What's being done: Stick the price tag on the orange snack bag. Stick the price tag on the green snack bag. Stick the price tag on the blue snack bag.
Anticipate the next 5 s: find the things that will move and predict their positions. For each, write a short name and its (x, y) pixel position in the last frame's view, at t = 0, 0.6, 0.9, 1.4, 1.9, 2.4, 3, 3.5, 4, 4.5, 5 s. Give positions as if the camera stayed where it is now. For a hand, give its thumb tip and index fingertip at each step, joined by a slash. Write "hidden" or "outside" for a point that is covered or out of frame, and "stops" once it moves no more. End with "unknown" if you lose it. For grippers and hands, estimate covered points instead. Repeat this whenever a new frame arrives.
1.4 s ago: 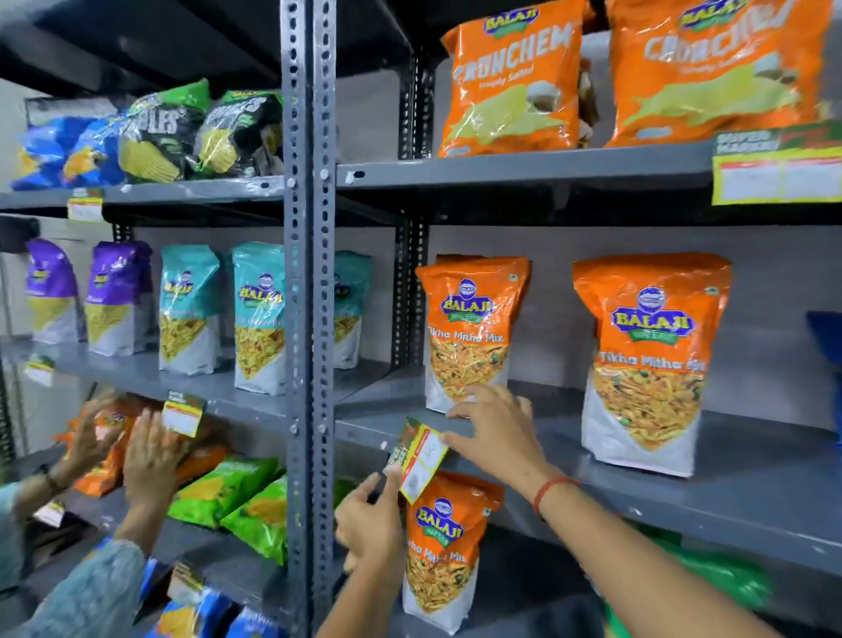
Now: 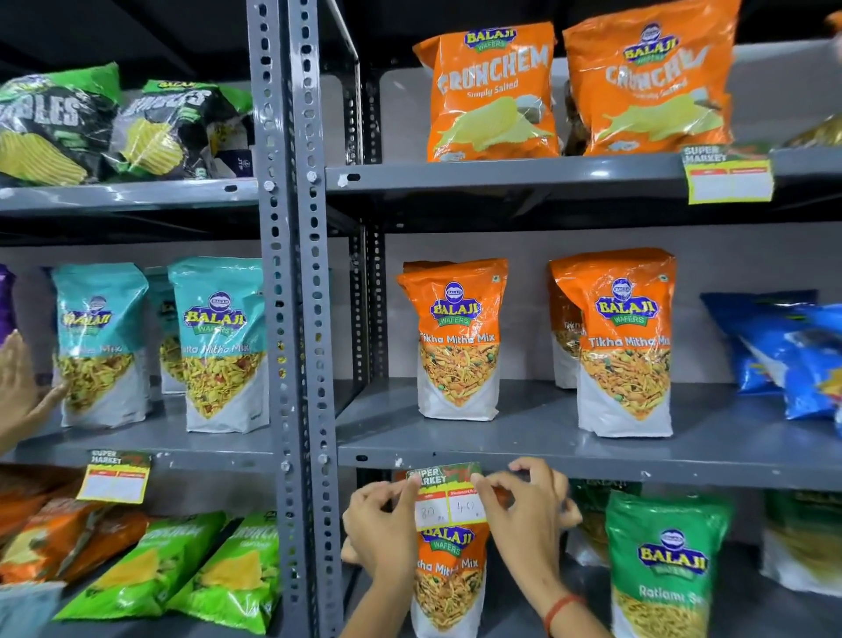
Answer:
yellow and green price tag marked 80/40: (445, 497) (442, 480) stops
left hand: (416, 473)/(415, 490) (418, 453)/(409, 472) (420, 451)/(387, 466) (585, 436)/(562, 420) outside outside outside outside outside outside outside
right hand: (475, 480)/(482, 495) (470, 467)/(485, 490) (477, 469)/(502, 481) (619, 488)/(640, 484) outside outside outside outside outside outside outside

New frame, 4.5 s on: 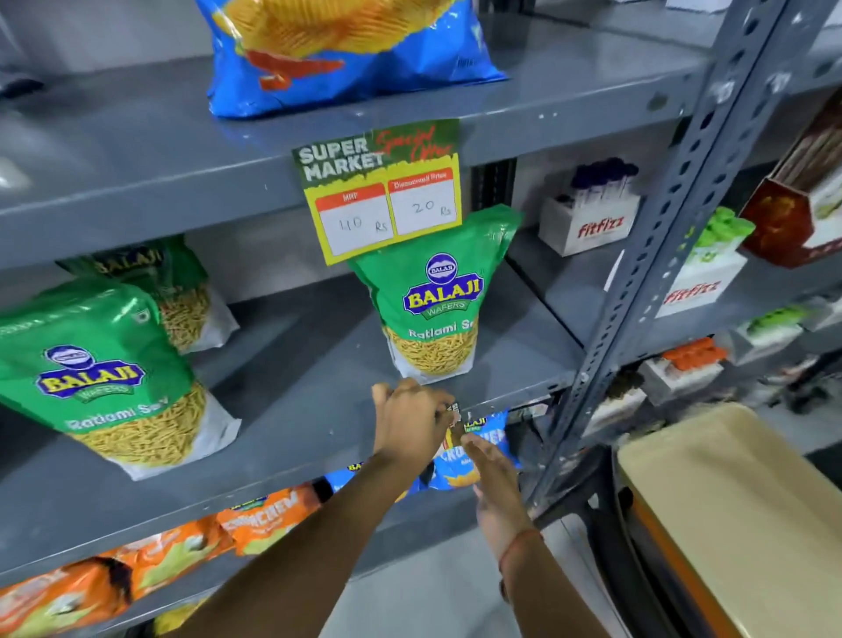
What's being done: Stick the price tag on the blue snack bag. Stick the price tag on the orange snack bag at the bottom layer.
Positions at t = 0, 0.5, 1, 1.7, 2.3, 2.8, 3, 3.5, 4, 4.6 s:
yellow and green price tag: (451, 428) (453, 445) (462, 456) (455, 434) hidden hidden hidden hidden hidden hidden
left hand: (452, 406)/(447, 403) (441, 417)/(441, 424) (439, 448)/(439, 459) (424, 430)/(411, 456) outside outside outside outside outside outside
right hand: (458, 440)/(459, 438) (472, 443)/(474, 446) (486, 441)/(489, 442) (482, 418)/(497, 405) (70, 578)/(55, 555) outside outside outside outside outside

